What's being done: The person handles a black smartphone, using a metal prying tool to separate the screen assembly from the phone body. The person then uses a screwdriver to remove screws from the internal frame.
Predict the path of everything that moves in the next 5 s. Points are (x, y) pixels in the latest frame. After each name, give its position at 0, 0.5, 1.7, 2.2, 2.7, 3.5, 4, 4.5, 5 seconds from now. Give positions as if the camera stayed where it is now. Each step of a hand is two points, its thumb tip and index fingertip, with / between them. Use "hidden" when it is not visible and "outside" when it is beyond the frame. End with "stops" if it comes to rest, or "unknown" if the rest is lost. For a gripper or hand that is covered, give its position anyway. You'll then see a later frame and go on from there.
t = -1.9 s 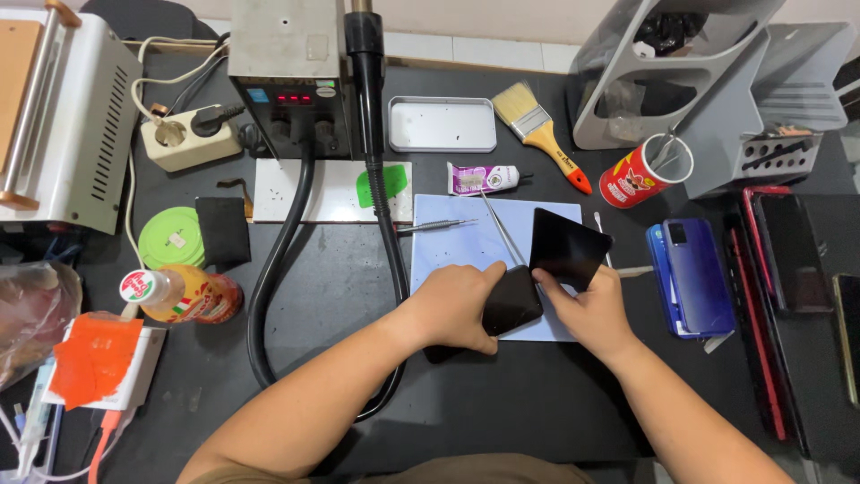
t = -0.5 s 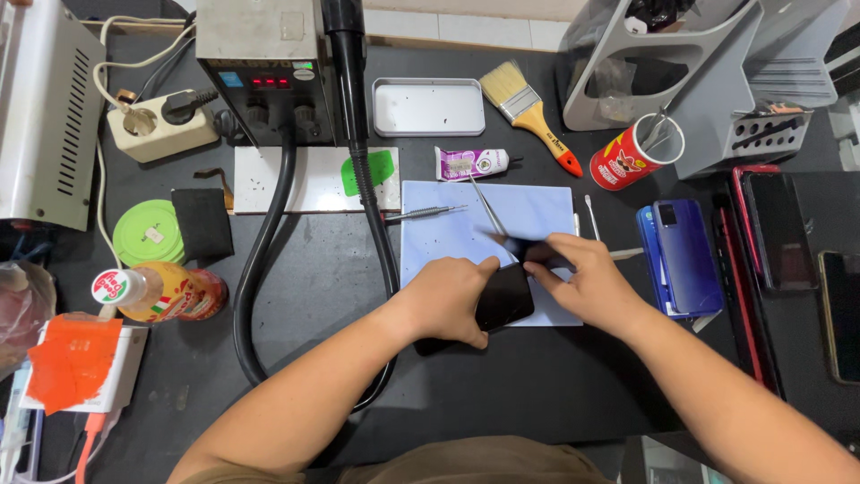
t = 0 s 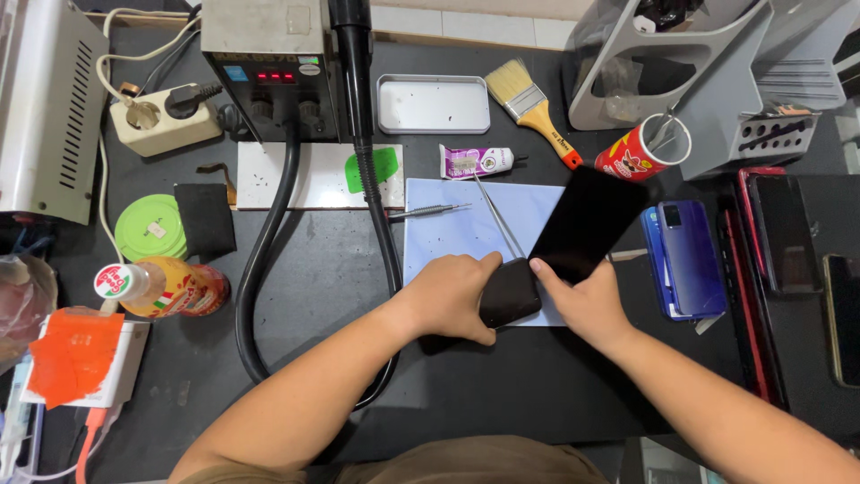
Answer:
black smartphone: (494, 300) (496, 296) (508, 299) (552, 341) (526, 311) (505, 305) (487, 307) stops
thin black plastic sheet: (589, 225) (586, 223) (655, 181) (737, 243) (716, 225) (607, 220) (532, 261) (527, 274) (508, 292)
left hand: (487, 338)/(487, 278) (488, 337)/(488, 274) (505, 329)/(515, 264) (524, 355)/(570, 301) (516, 338)/(529, 281) (496, 337)/(497, 279) (476, 345)/(479, 286) (477, 348)/(484, 277) (469, 355)/(515, 288)
right hand: (535, 264)/(543, 260) (533, 263)/(538, 260) (575, 239)/(568, 243) (626, 304)/(615, 305) (602, 286)/(608, 267) (549, 269)/(554, 263) (531, 276)/(532, 266) (535, 280)/(522, 265) (540, 285)/(518, 274)

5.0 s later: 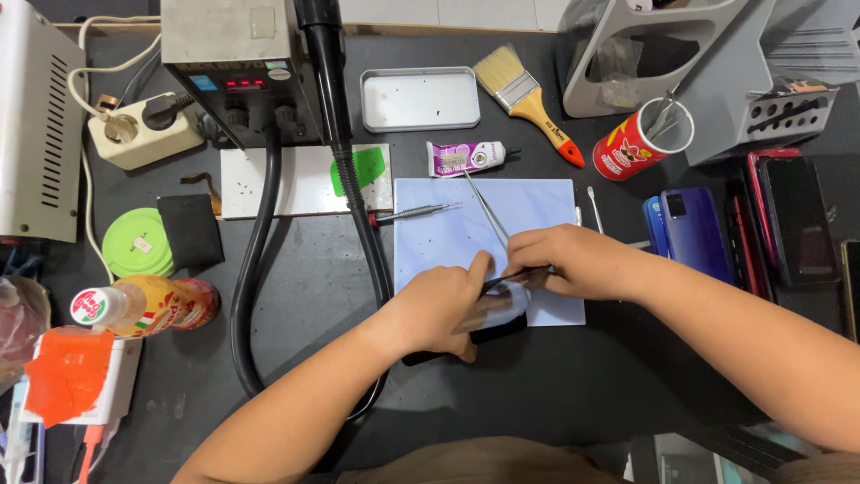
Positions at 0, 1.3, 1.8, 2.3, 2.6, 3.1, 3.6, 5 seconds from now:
black smartphone: (481, 309) (477, 258) (434, 225) (430, 223) (455, 244) (459, 252) stops
thin black plastic sheet: (503, 296) (571, 232) (516, 277) (536, 251) (541, 261) (567, 257) (578, 268) (587, 245)
left hand: (465, 362)/(510, 292) (454, 235)/(449, 202) (466, 225)/(421, 190) (466, 231)/(412, 201) (466, 235)/(438, 215) (504, 274)/(446, 224) (507, 285)/(451, 231) (504, 285)/(454, 226)
right hand: (536, 287)/(513, 277) (542, 258)/(542, 241) (482, 282)/(486, 256) (492, 281)/(497, 267) (503, 258)/(512, 251) stops

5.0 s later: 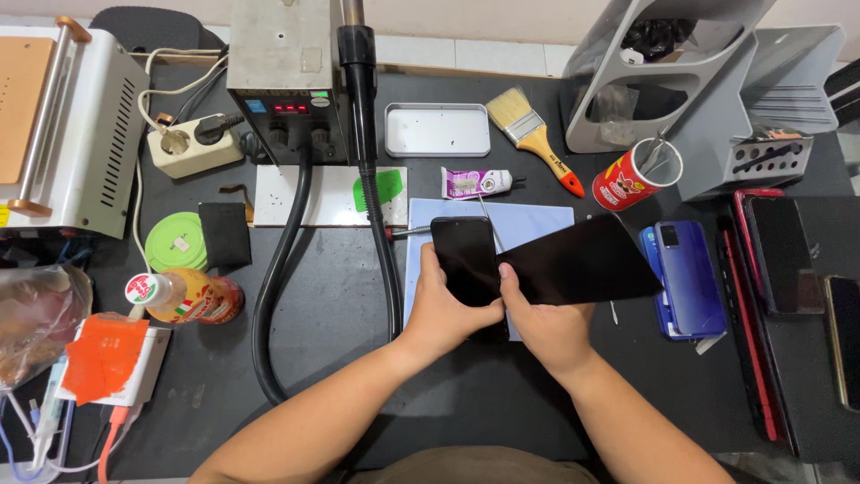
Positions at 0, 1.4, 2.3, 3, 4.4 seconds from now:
black smartphone: (468, 269) (465, 269) (468, 279) (480, 279) (457, 249)
thin black plastic sheet: (578, 263) (522, 272) (487, 172) (583, 173) (539, 203)
left hand: (503, 299)/(459, 244) (504, 291)/(454, 249) (500, 302)/(453, 261) (497, 302)/(485, 259) (470, 268)/(439, 206)
right hand: (503, 271)/(509, 268) (498, 246)/(505, 240) (496, 224)/(498, 221) (562, 226)/(559, 212) (481, 318)/(483, 254)

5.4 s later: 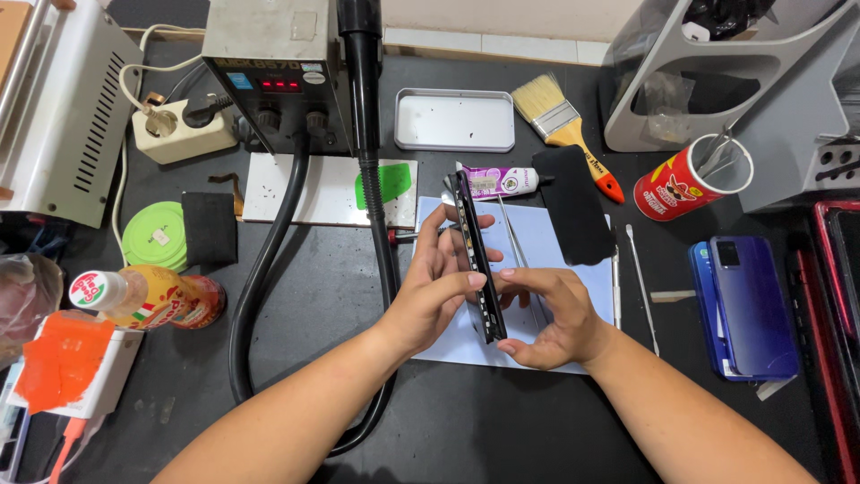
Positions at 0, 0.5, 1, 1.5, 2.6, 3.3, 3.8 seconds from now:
black smartphone: (473, 258) (472, 258) (474, 259) (467, 257) (507, 283) (507, 292) (469, 279)
black phone back cover: (485, 255) (485, 258) (487, 256) (482, 255) (517, 287) (517, 296) (522, 290)
left hand: (477, 281)/(462, 204) (473, 278)/(458, 196) (477, 279)/(463, 197) (470, 275)/(462, 195) (513, 328)/(501, 221) (509, 332)/(510, 233) (471, 286)/(511, 251)
right hand: (497, 342)/(506, 274) (499, 342)/(511, 281) (496, 344)/(512, 288) (499, 339)/(498, 302) (562, 254)/(547, 220) (560, 254)/(545, 231) (553, 252)/(556, 206)

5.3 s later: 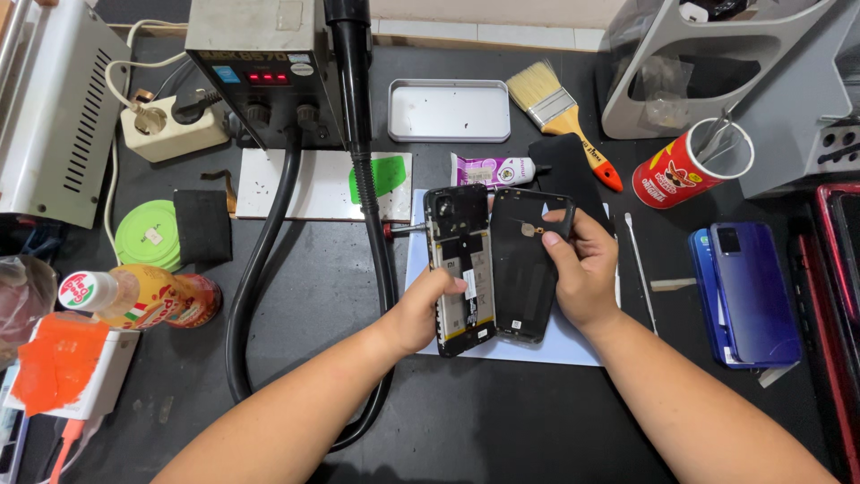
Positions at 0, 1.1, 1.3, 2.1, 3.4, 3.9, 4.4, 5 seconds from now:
black phone back cover: (527, 265) (527, 265) (527, 265) (527, 268) (529, 270) (527, 267) (519, 262) (572, 190)
left hand: (456, 281)/(494, 259) (456, 283)/(497, 262) (456, 282)/(496, 267) (462, 287)/(497, 262) (459, 276)/(496, 271) (458, 275)/(497, 269) (447, 269)/(484, 257) (449, 266)/(474, 187)
right hand: (547, 238)/(543, 222) (531, 242)/(542, 224) (538, 238)/(541, 225) (540, 239)/(540, 231) (544, 241)/(537, 225) (547, 230)/(537, 221) (542, 240)/(535, 209) (599, 184)/(620, 146)

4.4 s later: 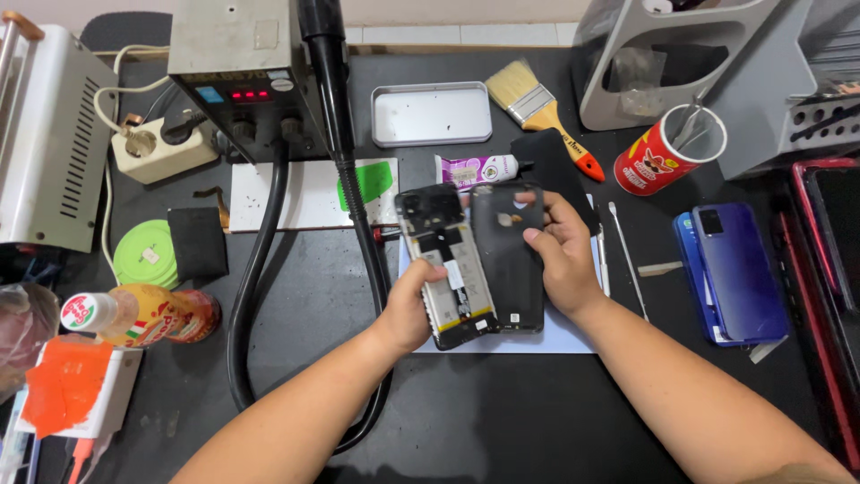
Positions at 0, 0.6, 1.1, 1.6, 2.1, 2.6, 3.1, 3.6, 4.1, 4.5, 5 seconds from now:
black smartphone: (447, 266) (440, 260) (442, 262) (443, 263) (445, 263) (443, 258) (456, 253) (483, 299) (497, 329) stops
black phone back cover: (509, 257) (557, 182) (558, 191) (562, 188) (564, 186) stops
left hand: (438, 269)/(473, 255) (435, 265)/(456, 187) (437, 264)/(460, 190) (440, 263)/(463, 194) (443, 264)/(464, 197) (450, 265)/(479, 207) (481, 261)/(465, 190) (458, 283)/(417, 210) (482, 295)/(466, 258) (483, 365)/(491, 299) (488, 363)/(479, 299)
right hand: (529, 234)/(520, 204) (581, 175)/(598, 136) (586, 179)/(586, 160) (541, 212)/(552, 182) (548, 215)/(551, 196) (525, 231)/(539, 198) (475, 321)/(484, 230) (497, 356)/(514, 276) (519, 372)/(515, 301) (513, 369)/(514, 306) (510, 374)/(509, 313)

